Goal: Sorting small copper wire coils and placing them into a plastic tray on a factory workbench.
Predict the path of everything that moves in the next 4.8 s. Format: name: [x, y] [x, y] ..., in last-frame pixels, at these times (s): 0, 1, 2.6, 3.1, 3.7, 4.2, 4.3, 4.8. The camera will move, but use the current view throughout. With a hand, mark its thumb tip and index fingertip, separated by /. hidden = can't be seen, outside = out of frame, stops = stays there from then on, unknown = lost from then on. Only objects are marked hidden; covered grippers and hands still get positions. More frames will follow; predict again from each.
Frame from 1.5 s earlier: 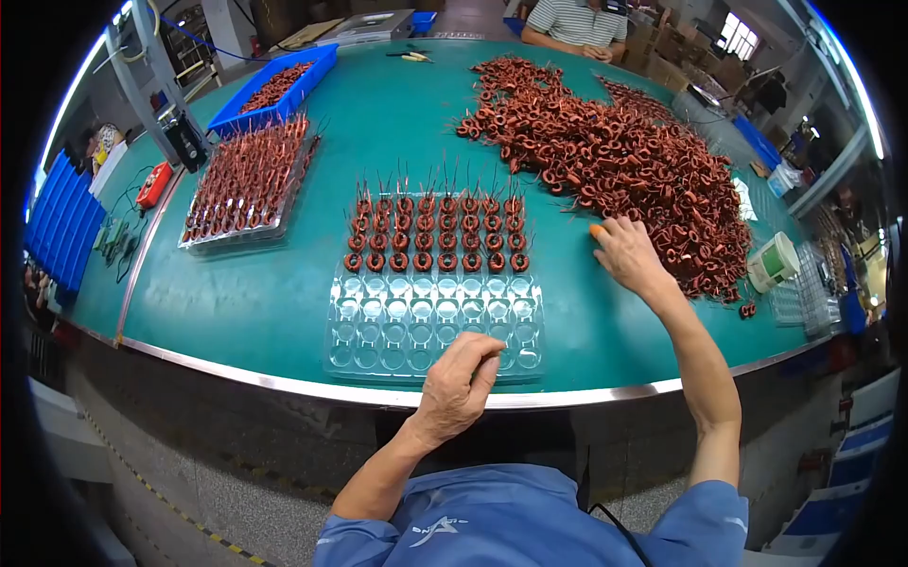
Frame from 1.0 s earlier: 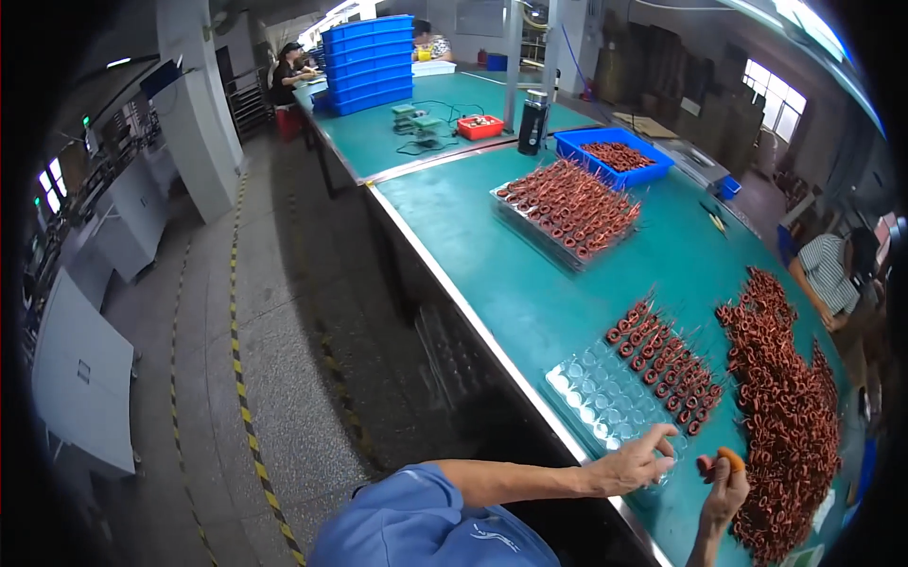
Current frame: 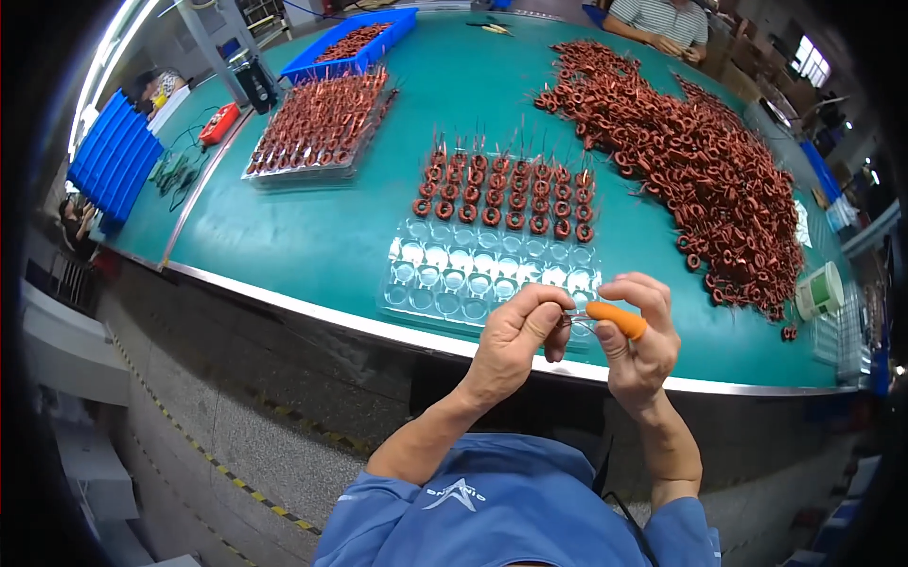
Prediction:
copper wire coil: [558, 319] [557, 319] [536, 322] [536, 329] [536, 337] [521, 332] stops
left hand: [553, 304]/[570, 307] [570, 333]/[574, 306] [565, 330]/[557, 314] [560, 372]/[571, 353] [548, 350]/[548, 325] [541, 342]/[548, 303] [547, 344]/[554, 307] [541, 337]/[549, 337]
right hand: [592, 323]/[601, 308] [582, 325]/[586, 323] [585, 329]/[563, 340] [582, 341]/[567, 360] [588, 334]/[582, 341] [567, 347]/[553, 314] [567, 349]/[556, 321] [574, 347]/[566, 341]

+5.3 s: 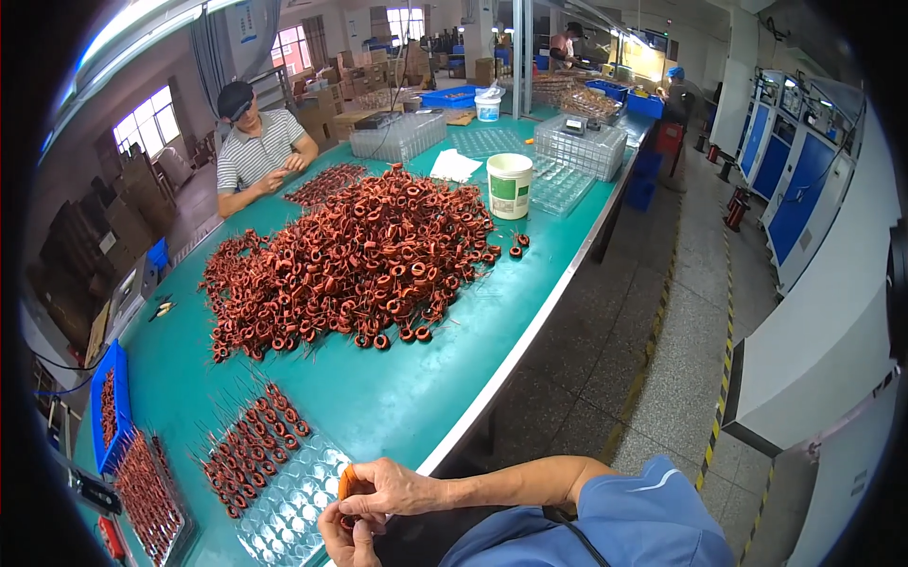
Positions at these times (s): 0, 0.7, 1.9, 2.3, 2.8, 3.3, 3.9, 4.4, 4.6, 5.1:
copper wire coil: [348, 522] [363, 507] [307, 443] stops
copper wire coil: hidden hidden hidden hidden hidden [378, 276] [320, 470] [341, 478] [333, 487] [314, 509]
left hand: [356, 519]/[344, 502] [369, 508]/[337, 494] [337, 512]/[332, 505] [363, 511]/[339, 489] [347, 512]/[327, 489] [343, 506]/[321, 491] [324, 475]/[310, 458] [336, 484]/[347, 465] [321, 479]/[335, 468] [307, 513]/[310, 495]
right hand: [341, 506]/[347, 503] [354, 487]/[352, 481] [369, 303]/[365, 291] [366, 301]/[367, 301] [360, 291]/[363, 292] [366, 273]/[365, 269] [311, 445]/[296, 417] [327, 456]/[321, 450] [330, 483]/[325, 474] [315, 465]/[311, 469]

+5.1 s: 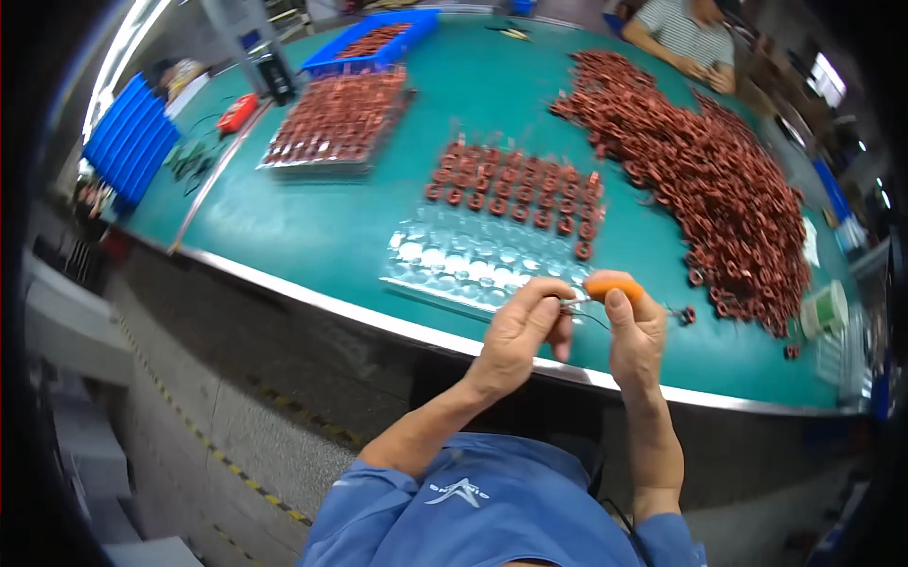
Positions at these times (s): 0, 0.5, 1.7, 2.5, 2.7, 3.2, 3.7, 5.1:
copper wire coil: [558, 308] [562, 320] [583, 337] [558, 340] [559, 338] [563, 333] [550, 332] [578, 251]
left hand: [556, 305]/[575, 297] [577, 336]/[584, 308] [584, 339]/[592, 333] [555, 365]/[581, 335] [555, 370]/[576, 346] [567, 348]/[581, 319] [561, 330]/[575, 327] [533, 305]/[523, 273]
right hand: [619, 292]/[601, 285] [604, 332]/[594, 322] [624, 315]/[614, 318] [588, 331]/[578, 342] [590, 344]/[584, 353] [598, 332]/[591, 341] [584, 323]/[586, 313] [589, 240]/[592, 237]

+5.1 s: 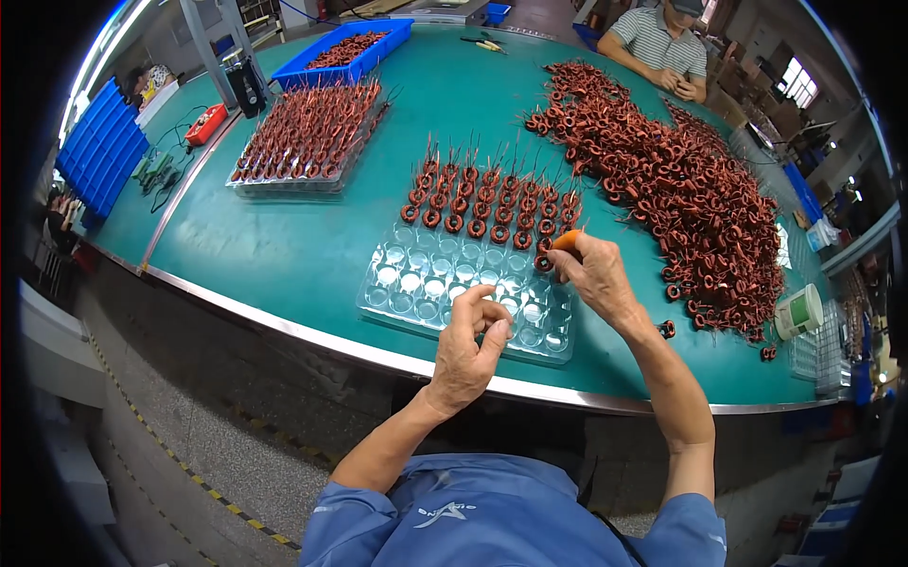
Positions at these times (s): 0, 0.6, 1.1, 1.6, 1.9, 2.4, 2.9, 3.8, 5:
copper wire coil: [667, 329] [668, 322] [585, 350] hidden hidden hidden [529, 345] [530, 365] [517, 373]
left hand: [503, 322]/[491, 290] [500, 322]/[498, 300] [580, 364]/[585, 329] [567, 366]/[580, 367] [585, 344]/[590, 354] [558, 351]/[566, 352] [538, 347]/[549, 327] [543, 370]/[544, 358] [508, 383]/[521, 364]
right hand: [555, 251]/[558, 247] [664, 335]/[670, 311] [590, 340]/[589, 331] [593, 342]/[588, 345] [613, 362]/[612, 357] [605, 346]/[587, 336] [597, 366]/[593, 337] [592, 334]/[573, 334] [548, 357]/[536, 365]

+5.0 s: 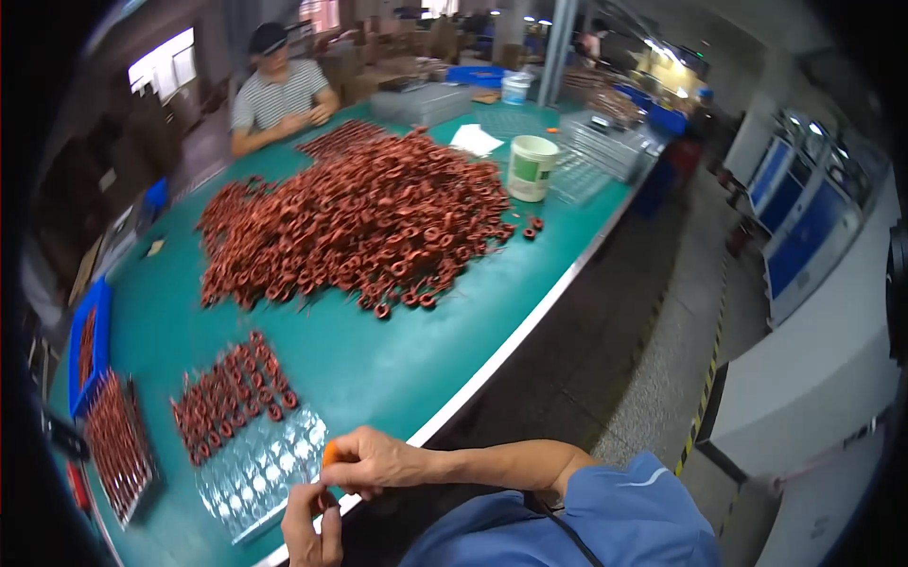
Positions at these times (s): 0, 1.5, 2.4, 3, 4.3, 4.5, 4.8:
copper wire coil: [325, 499] [334, 471] [338, 482] [317, 479] [266, 414] stops
left hand: [333, 507]/[324, 488] [331, 470]/[328, 447] [332, 482]/[341, 470] [312, 478]/[293, 460] [285, 471]/[282, 464] stops
right hand: [325, 474]/[333, 481] [334, 456]/[334, 447] [331, 423]/[332, 429] [316, 460]/[312, 448] [378, 331]/[367, 314] [381, 313]/[372, 290] [386, 312]/[379, 299]

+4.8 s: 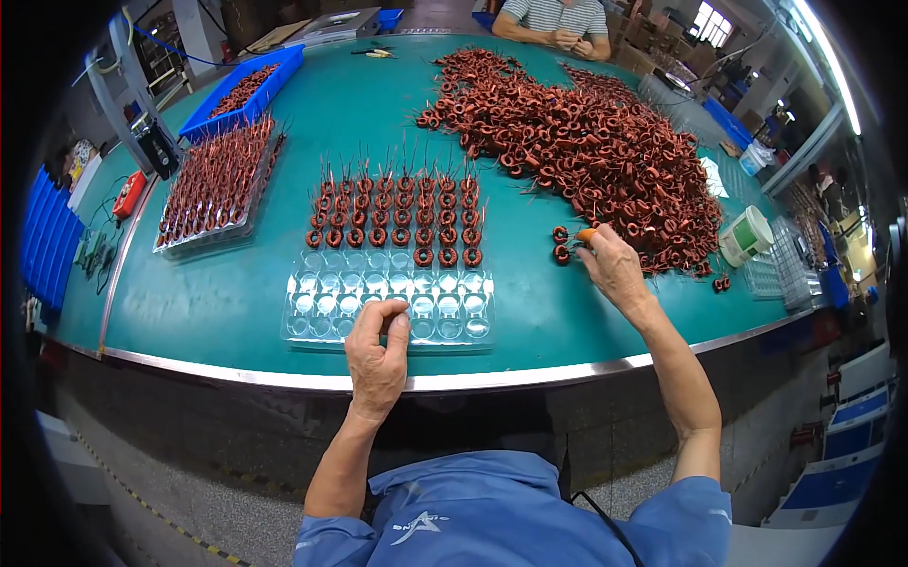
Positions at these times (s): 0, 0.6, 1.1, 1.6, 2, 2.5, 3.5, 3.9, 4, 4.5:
copper wire coil: [562, 255] [578, 214] [479, 310] [473, 338] [460, 337] [453, 336] [441, 346] [447, 354] [440, 352] [445, 360]
left hand: [402, 316]/[404, 310] [402, 316]/[404, 307] [486, 329]/[479, 290] [477, 342]/[492, 313] [463, 321]/[481, 322] [443, 332]/[462, 316] [454, 356]/[459, 334] [456, 355]/[467, 338] [452, 357]/[463, 340] [445, 358]/[465, 349]
right hand: [583, 251]/[586, 237] [588, 227]/[584, 215] [502, 319]/[495, 293] [501, 316]/[506, 309] [490, 347]/[501, 334] [519, 303]/[499, 296] [504, 313]/[489, 318] [501, 326]/[490, 324] [501, 336]/[493, 326] [516, 328]/[488, 330]

